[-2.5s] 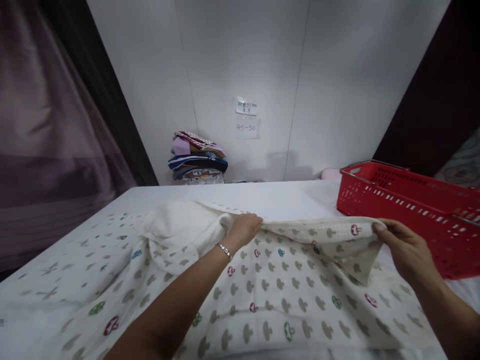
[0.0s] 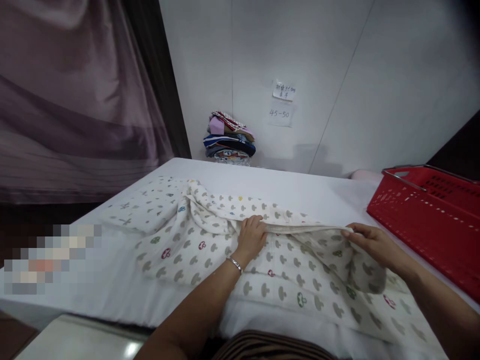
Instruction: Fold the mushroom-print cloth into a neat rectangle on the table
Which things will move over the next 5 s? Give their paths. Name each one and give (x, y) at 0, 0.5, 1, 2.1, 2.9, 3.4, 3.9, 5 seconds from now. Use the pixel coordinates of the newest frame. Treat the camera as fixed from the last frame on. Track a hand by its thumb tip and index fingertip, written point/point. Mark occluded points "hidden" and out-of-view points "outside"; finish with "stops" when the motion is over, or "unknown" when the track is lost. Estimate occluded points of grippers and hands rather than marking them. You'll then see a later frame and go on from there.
white mushroom-print cloth: (270, 255) (270, 254) (267, 256) (283, 267) (272, 261) (277, 262) (278, 261) (281, 267)
left hand: (265, 233)/(268, 229) (255, 227)/(260, 226) (248, 216)/(250, 217) (284, 240)/(287, 242) (225, 235)/(234, 229) (213, 291)/(221, 288) (245, 249)/(247, 243) (225, 244)/(229, 240)
right hand: (343, 234)/(345, 240) (344, 232)/(346, 240) (343, 232)/(344, 238) (327, 246)/(318, 226) (319, 247)/(319, 247) (327, 256)/(324, 251) (325, 264)/(322, 259) (321, 271)/(319, 266)

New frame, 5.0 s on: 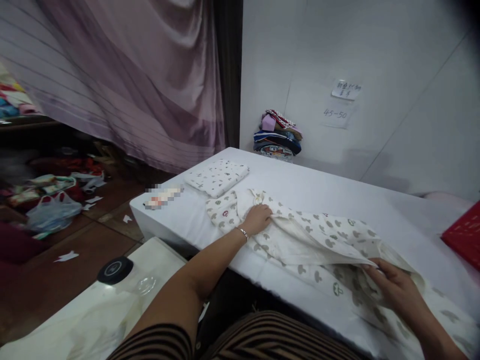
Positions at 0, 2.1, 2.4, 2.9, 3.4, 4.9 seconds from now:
left hand: (268, 218)/(272, 216) (254, 231)/(259, 229) (251, 238)/(258, 237) (254, 249)/(258, 248) (253, 253)/(253, 258) (227, 203)/(232, 200)

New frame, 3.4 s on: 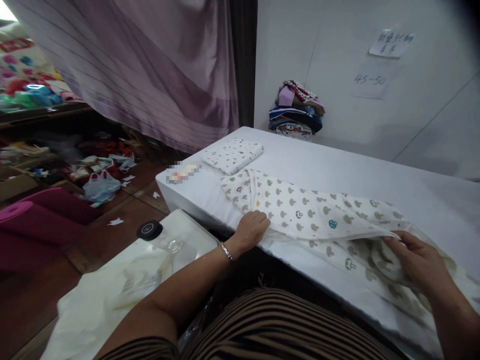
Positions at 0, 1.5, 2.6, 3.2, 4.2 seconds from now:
white mushroom-print cloth: (330, 230) (331, 227) (327, 221) (329, 220) (319, 212)
left hand: (265, 225)/(264, 230) (239, 176)/(245, 173) (307, 215)/(309, 210) (312, 212)/(309, 212) (319, 207)/(312, 209)
right hand: (385, 238)/(383, 238) (381, 227)/(378, 228) (353, 222)/(354, 233) (352, 219)/(355, 231) (352, 221)/(354, 229)

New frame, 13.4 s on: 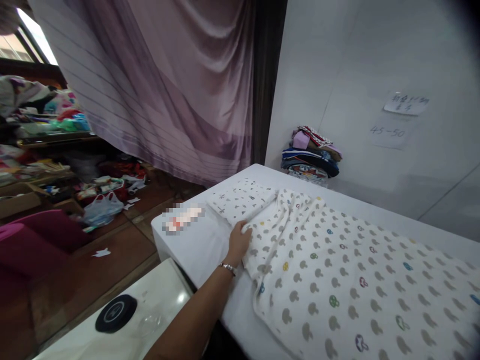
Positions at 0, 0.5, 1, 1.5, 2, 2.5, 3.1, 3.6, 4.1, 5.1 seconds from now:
white mushroom-print cloth: (345, 280) (330, 263) (312, 255) (298, 241) (338, 270) (339, 278) (289, 234) (284, 235) (303, 228) (330, 262)
left hand: (248, 227)/(246, 221) (240, 235)/(244, 224) (253, 252)/(263, 242) (252, 248)/(260, 245) (250, 247)/(259, 242) (249, 245)/(258, 240) (208, 216)/(206, 213) (212, 218)/(214, 221) (210, 217)/(213, 223) (216, 224)/(214, 229)

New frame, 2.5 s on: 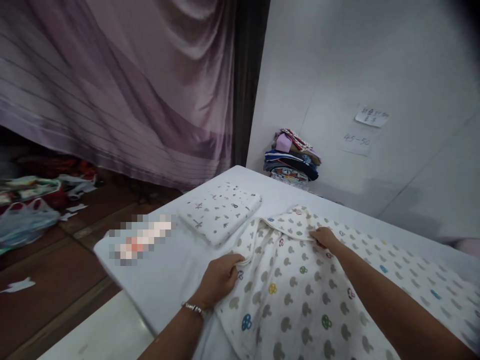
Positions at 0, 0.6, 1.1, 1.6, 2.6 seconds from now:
white mushroom-print cloth: (330, 295) (278, 250) (272, 250) (292, 242) (322, 280)
left hand: (234, 268)/(244, 260) (180, 236)/(178, 232) (185, 238)/(188, 240) (183, 237)/(187, 244) (191, 243)/(188, 249)
right hand: (308, 231)/(312, 234) (276, 166)/(275, 165) (253, 188)/(253, 186) (231, 217)/(231, 209) outside/(254, 342)

